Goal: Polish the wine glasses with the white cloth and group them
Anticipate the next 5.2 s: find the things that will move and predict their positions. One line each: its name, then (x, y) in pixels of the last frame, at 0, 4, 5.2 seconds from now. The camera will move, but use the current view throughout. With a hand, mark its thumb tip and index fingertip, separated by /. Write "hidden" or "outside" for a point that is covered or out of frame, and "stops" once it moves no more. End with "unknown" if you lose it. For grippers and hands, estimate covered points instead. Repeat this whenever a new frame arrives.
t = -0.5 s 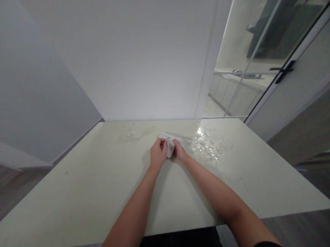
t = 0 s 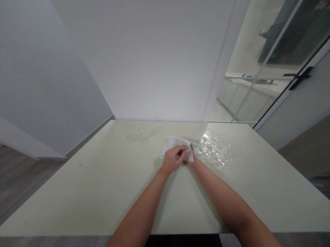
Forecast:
white cloth: (176, 146) hidden (177, 154)
clear wine glass: (140, 132) (177, 147) (173, 147)
left hand: (186, 152)/(187, 151) (180, 145)/(180, 148) (158, 137)/(161, 143)

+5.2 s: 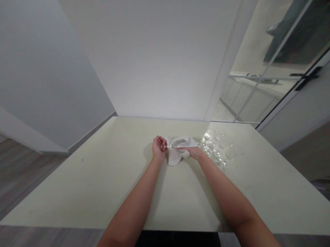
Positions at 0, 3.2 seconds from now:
white cloth: (178, 152) (182, 144)
left hand: (160, 135)/(163, 141) (168, 136)/(167, 136)
right hand: (177, 149)/(177, 145) (183, 136)/(182, 136)

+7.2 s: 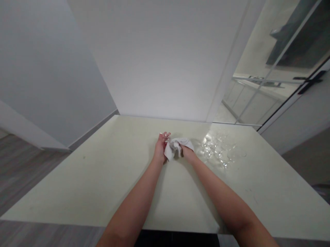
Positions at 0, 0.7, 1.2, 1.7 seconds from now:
white cloth: (177, 148) (179, 151) (176, 154) (168, 157)
clear wine glass: (170, 142) (172, 143) (167, 137) (197, 149)
left hand: (161, 133)/(166, 133) (175, 142)/(172, 130) (170, 135)/(164, 127) (202, 158)/(193, 139)

